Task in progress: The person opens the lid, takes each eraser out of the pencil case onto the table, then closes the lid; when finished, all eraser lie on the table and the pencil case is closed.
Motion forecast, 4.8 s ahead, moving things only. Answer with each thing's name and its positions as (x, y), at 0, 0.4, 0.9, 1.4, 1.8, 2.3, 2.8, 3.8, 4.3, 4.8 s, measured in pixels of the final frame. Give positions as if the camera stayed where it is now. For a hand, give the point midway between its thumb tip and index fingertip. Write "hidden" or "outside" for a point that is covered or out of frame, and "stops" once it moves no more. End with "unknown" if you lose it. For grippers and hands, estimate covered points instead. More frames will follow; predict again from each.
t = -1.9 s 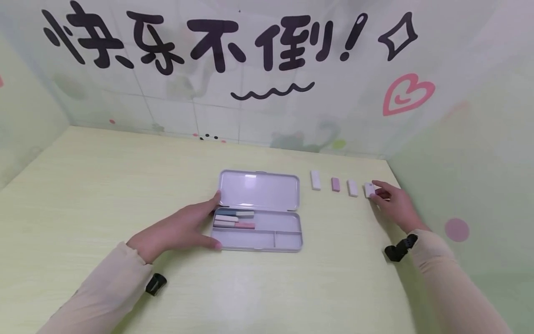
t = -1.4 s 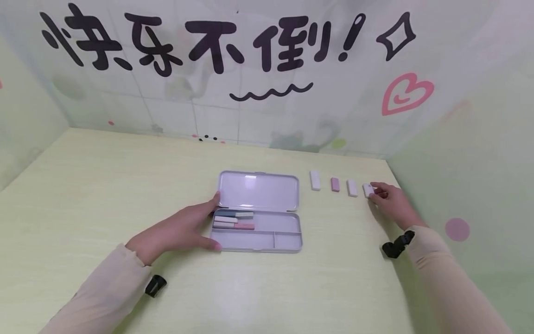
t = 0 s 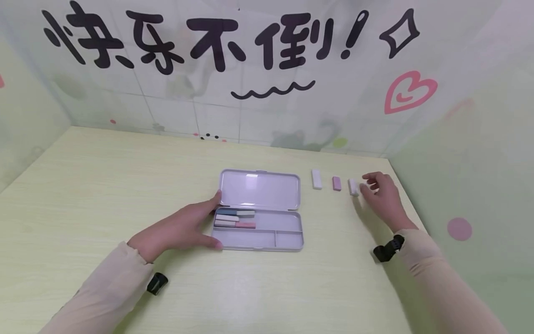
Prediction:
coral pink eraser: (245, 225) (245, 225) (245, 225) (245, 225) (243, 225) (245, 223) (256, 221) (321, 203) (362, 198) (387, 195)
right hand: (364, 182) (316, 191) (276, 220) (247, 231) (243, 228) (248, 227) (253, 223) (325, 203) (366, 198) (391, 196)

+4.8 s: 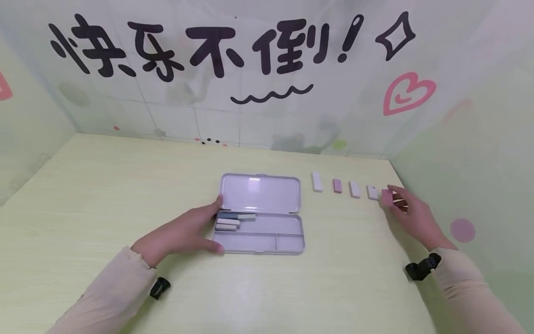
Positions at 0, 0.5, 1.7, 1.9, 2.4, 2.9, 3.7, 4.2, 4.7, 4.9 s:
right hand: (391, 197) (394, 195) (396, 197) (395, 197) (381, 182) (309, 194) (247, 223) stops

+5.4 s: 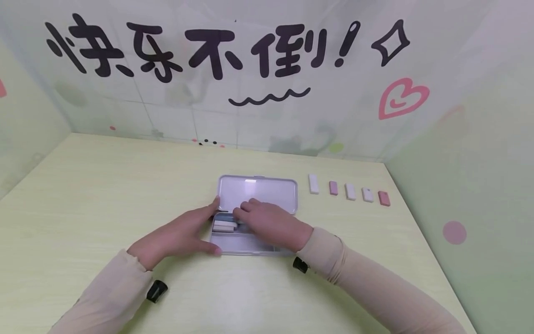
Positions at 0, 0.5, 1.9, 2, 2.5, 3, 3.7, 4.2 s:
right hand: (243, 221) (251, 228) (317, 210) (318, 211) (320, 211) (320, 209) (279, 211) (233, 220)

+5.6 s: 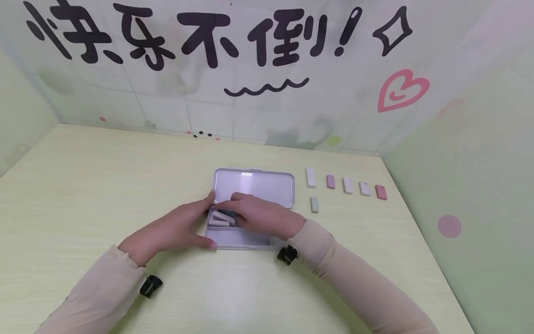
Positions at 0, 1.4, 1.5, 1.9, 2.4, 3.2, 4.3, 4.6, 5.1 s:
dark blue eraser: (228, 212) (268, 206) (277, 206) (306, 203) (331, 203) stops
right hand: (224, 215) (272, 210) (280, 209) (310, 205) (336, 205) (339, 207) (309, 201) (275, 206) (237, 216)

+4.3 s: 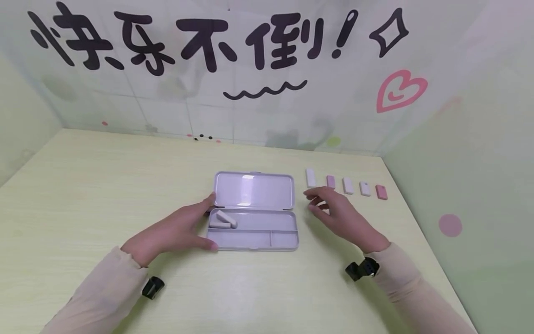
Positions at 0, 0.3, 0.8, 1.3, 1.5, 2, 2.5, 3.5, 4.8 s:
white eraser: (227, 219) (227, 219) (227, 219) (226, 217) (226, 216) (226, 217) (230, 216) (258, 206) (344, 203)
right hand: (309, 202) (275, 207) (237, 218) (226, 218) (224, 217) (225, 221) (229, 218) (260, 208) (348, 204)

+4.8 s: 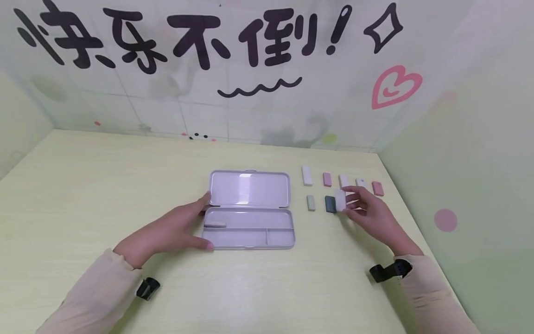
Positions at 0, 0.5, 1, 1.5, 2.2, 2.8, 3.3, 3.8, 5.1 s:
cream eraser: (215, 224) (215, 224) (215, 224) (215, 224) (215, 224) (215, 224) (215, 224) (215, 224) (230, 218)
right hand: (345, 201) (355, 205) (354, 206) (355, 207) (347, 194) (276, 205) (239, 220) (217, 224) (228, 217)

